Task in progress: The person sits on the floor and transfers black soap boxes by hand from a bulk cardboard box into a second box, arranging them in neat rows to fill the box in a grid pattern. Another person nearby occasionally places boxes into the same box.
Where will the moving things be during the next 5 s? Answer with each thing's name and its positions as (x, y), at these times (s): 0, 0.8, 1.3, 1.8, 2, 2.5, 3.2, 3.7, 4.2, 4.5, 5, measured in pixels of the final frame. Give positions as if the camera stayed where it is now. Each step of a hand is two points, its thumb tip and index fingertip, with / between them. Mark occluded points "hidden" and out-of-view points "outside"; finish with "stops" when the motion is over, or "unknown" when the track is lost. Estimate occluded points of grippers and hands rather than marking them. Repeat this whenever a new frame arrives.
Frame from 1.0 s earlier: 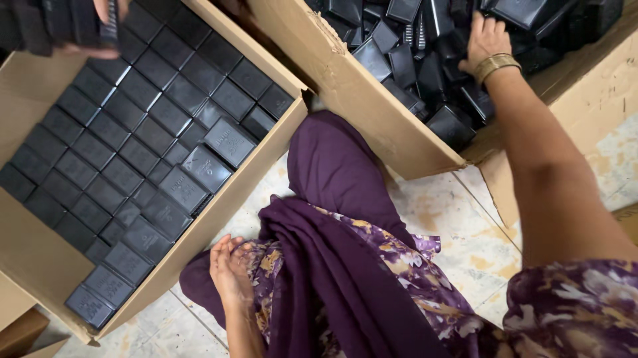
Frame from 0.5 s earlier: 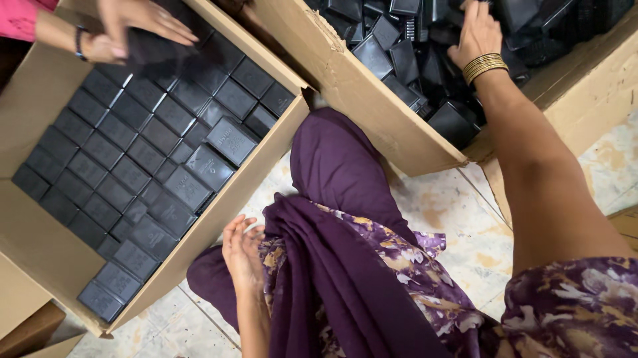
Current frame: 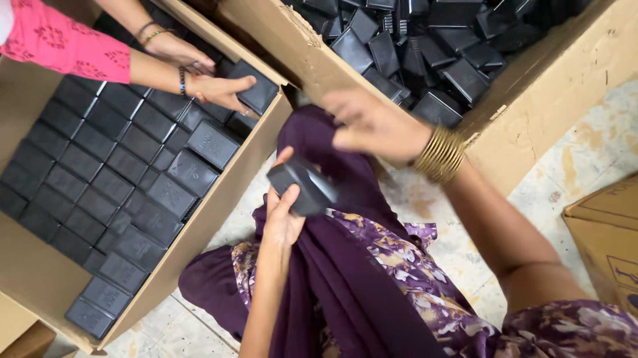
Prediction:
small stack of black soap boxes: (302, 187) (284, 221) (259, 230) (262, 213) (255, 227) (243, 264) (228, 262) (176, 84) (237, 114) (248, 123) (231, 116)
black soap box: hidden hidden hidden (448, 21) outside (189, 78) (257, 110) (235, 115) hidden hidden hidden
left hand: (294, 189)/(288, 156) (272, 216)/(268, 192) (241, 229)/(239, 207) (243, 210)/(242, 190) (235, 226)/(234, 206) (222, 265)/(219, 248) (203, 261)/(207, 241) (169, 96)/(143, 90) (211, 122)/(201, 125) (215, 122)/(205, 124) (210, 198)/(180, 191)
right hand: (356, 127)/(352, 95) (390, 73)/(425, 32) (455, 34)/outside (437, 49)/outside (432, 18)/outside (185, 89)/(152, 42) (243, 107)/(232, 95) (180, 105)/(162, 79) (240, 111)/(221, 94) (245, 119)/(215, 109) (376, 47)/(394, 4)

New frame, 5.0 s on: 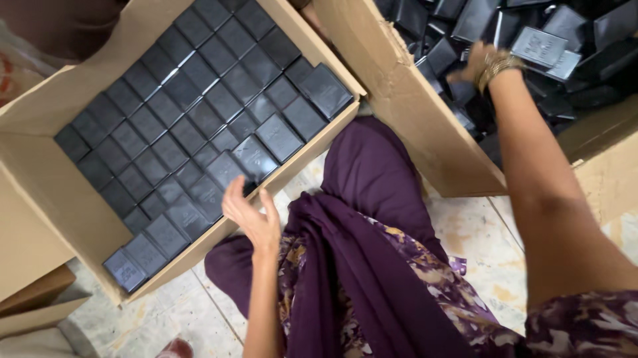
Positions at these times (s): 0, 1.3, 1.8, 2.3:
left hand: (263, 187)/(238, 174) (254, 196)/(221, 185) (316, 187)/(311, 169) (307, 200)/(303, 186)

